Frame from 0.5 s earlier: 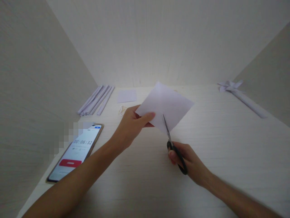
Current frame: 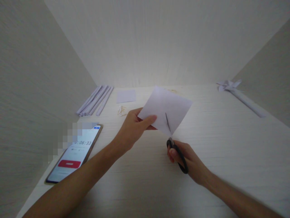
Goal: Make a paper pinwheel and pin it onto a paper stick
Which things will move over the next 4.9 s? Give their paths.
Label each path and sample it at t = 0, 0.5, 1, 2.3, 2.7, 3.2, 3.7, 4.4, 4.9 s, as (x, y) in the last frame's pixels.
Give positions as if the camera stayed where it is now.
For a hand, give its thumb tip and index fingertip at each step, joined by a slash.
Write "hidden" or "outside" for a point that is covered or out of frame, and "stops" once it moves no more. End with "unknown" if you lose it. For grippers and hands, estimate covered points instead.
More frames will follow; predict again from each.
creased white paper square: (164, 108) (163, 108) (163, 108) (143, 98) (161, 120) (161, 120) (163, 118) (160, 110) (153, 99)
black-handled scissors: (171, 139) (171, 138) (172, 139) (169, 138) (195, 128) (196, 127) (195, 128) (192, 133) (169, 142)
left hand: (159, 115)/(159, 116) (159, 115)/(159, 115) (158, 115)/(158, 115) (142, 105)/(139, 99) (151, 123)/(150, 122) (157, 124)/(158, 120) (157, 115)/(157, 119) (154, 113)/(149, 123) (145, 103)/(140, 115)
right hand: (168, 148)/(173, 159) (168, 148)/(175, 159) (167, 148)/(176, 159) (165, 149)/(173, 159) (179, 130)/(179, 134) (176, 134)/(182, 133) (175, 135)/(181, 136) (169, 142)/(177, 143) (166, 152)/(170, 165)

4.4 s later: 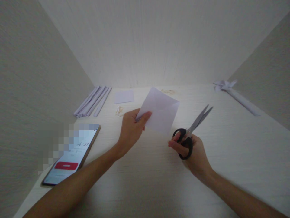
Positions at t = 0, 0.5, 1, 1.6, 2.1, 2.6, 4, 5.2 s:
creased white paper square: (158, 110) (151, 99) (154, 102) (154, 103) (153, 103) (154, 103) (163, 112) (162, 112)
black-handled scissors: (189, 132) (167, 141) (166, 142) (166, 142) (166, 142) (166, 142) (169, 140) (169, 141)
left hand: (152, 113)/(147, 123) (143, 103)/(138, 115) (145, 106)/(141, 117) (145, 106)/(140, 117) (145, 106)/(140, 117) (145, 106)/(141, 116) (153, 115)/(148, 127) (154, 114)/(148, 125)
right hand: (167, 141)/(175, 142) (164, 152)/(168, 164) (163, 152)/(169, 164) (162, 152)/(169, 164) (162, 151)/(170, 164) (161, 151)/(170, 162) (166, 150)/(169, 162) (163, 149)/(170, 160)

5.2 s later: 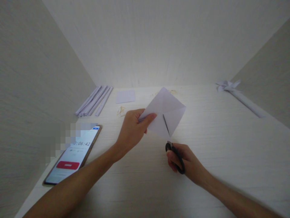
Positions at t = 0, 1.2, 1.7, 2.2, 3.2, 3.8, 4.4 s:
creased white paper square: (164, 112) (176, 118) (175, 116) (148, 97) (155, 102) stops
black-handled scissors: (170, 142) (208, 128) (205, 132) (178, 135) (169, 142) stops
left hand: (156, 115)/(150, 126) (159, 116)/(157, 123) (169, 133)/(170, 143) (156, 111)/(155, 112) (161, 117)/(160, 117) stops
right hand: (164, 150)/(171, 162) (182, 128)/(192, 132) (176, 133)/(185, 138) (174, 143)/(168, 156) (163, 153)/(170, 163) stops

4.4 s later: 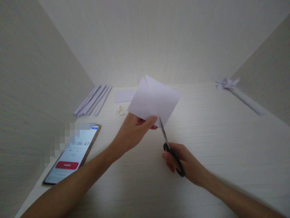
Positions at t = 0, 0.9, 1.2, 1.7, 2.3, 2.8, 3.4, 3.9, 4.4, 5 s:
creased white paper square: (153, 101) (152, 101) (154, 100) (158, 105) (163, 111) (163, 111) (160, 111) (161, 111) (160, 112) (149, 95)
left hand: (159, 116)/(158, 116) (159, 116)/(158, 116) (159, 116)/(158, 114) (162, 121)/(161, 122) (165, 126)/(165, 127) (164, 126)/(164, 130) (164, 127)/(164, 132) (162, 127)/(163, 132) (163, 127)/(163, 133) (152, 108)/(152, 111)

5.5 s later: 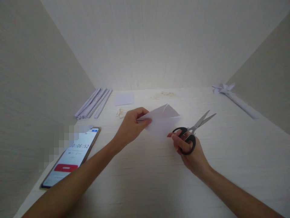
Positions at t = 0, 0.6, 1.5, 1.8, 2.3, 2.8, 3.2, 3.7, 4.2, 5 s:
creased white paper square: (161, 120) (167, 121) (159, 105) (160, 104) (160, 104) (160, 105) (160, 105) (160, 106) (168, 115) (167, 116)
black-handled scissors: (193, 128) (197, 130) (168, 143) (169, 143) (168, 143) (168, 143) (168, 144) (168, 145) (172, 143) (172, 143)
left hand: (151, 120)/(150, 120) (168, 136)/(165, 141) (162, 122)/(161, 120) (162, 122)/(161, 119) (162, 123)/(161, 120) (162, 123)/(162, 121) (162, 123)/(162, 121) (162, 123)/(161, 121) (168, 133)/(167, 133) (168, 133)/(166, 133)
right hand: (172, 135)/(174, 138) (173, 136)/(180, 137) (161, 153)/(166, 164) (160, 154)/(166, 163) (161, 154)/(167, 163) (160, 153)/(168, 164) (158, 155)/(168, 165) (159, 153)/(168, 165) (162, 151)/(167, 163) (161, 150)/(168, 162)

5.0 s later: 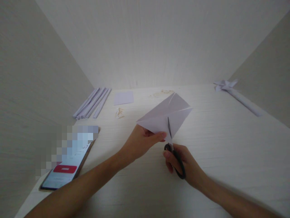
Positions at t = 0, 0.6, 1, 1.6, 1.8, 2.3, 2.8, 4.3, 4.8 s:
creased white paper square: (167, 115) (166, 115) (165, 115) (145, 103) (144, 110) (147, 119) (149, 125) (151, 128) (151, 128)
black-handled scissors: (172, 144) (171, 144) (171, 144) (173, 139) (185, 131) (176, 121) (175, 124) (179, 124) (179, 124)
left hand: (168, 134)/(166, 133) (168, 134)/(166, 134) (167, 134)/(166, 133) (155, 117)/(154, 113) (154, 124)/(155, 121) (158, 129)/(157, 131) (156, 130)/(155, 132) (157, 131)/(157, 136) (157, 131)/(155, 134)
right hand: (161, 151)/(168, 163) (160, 151)/(170, 164) (160, 149)/(170, 164) (161, 151)/(166, 156) (166, 135)/(169, 139) (159, 130)/(165, 129) (159, 132)/(166, 131) (159, 135)/(167, 134) (158, 135)/(167, 133)

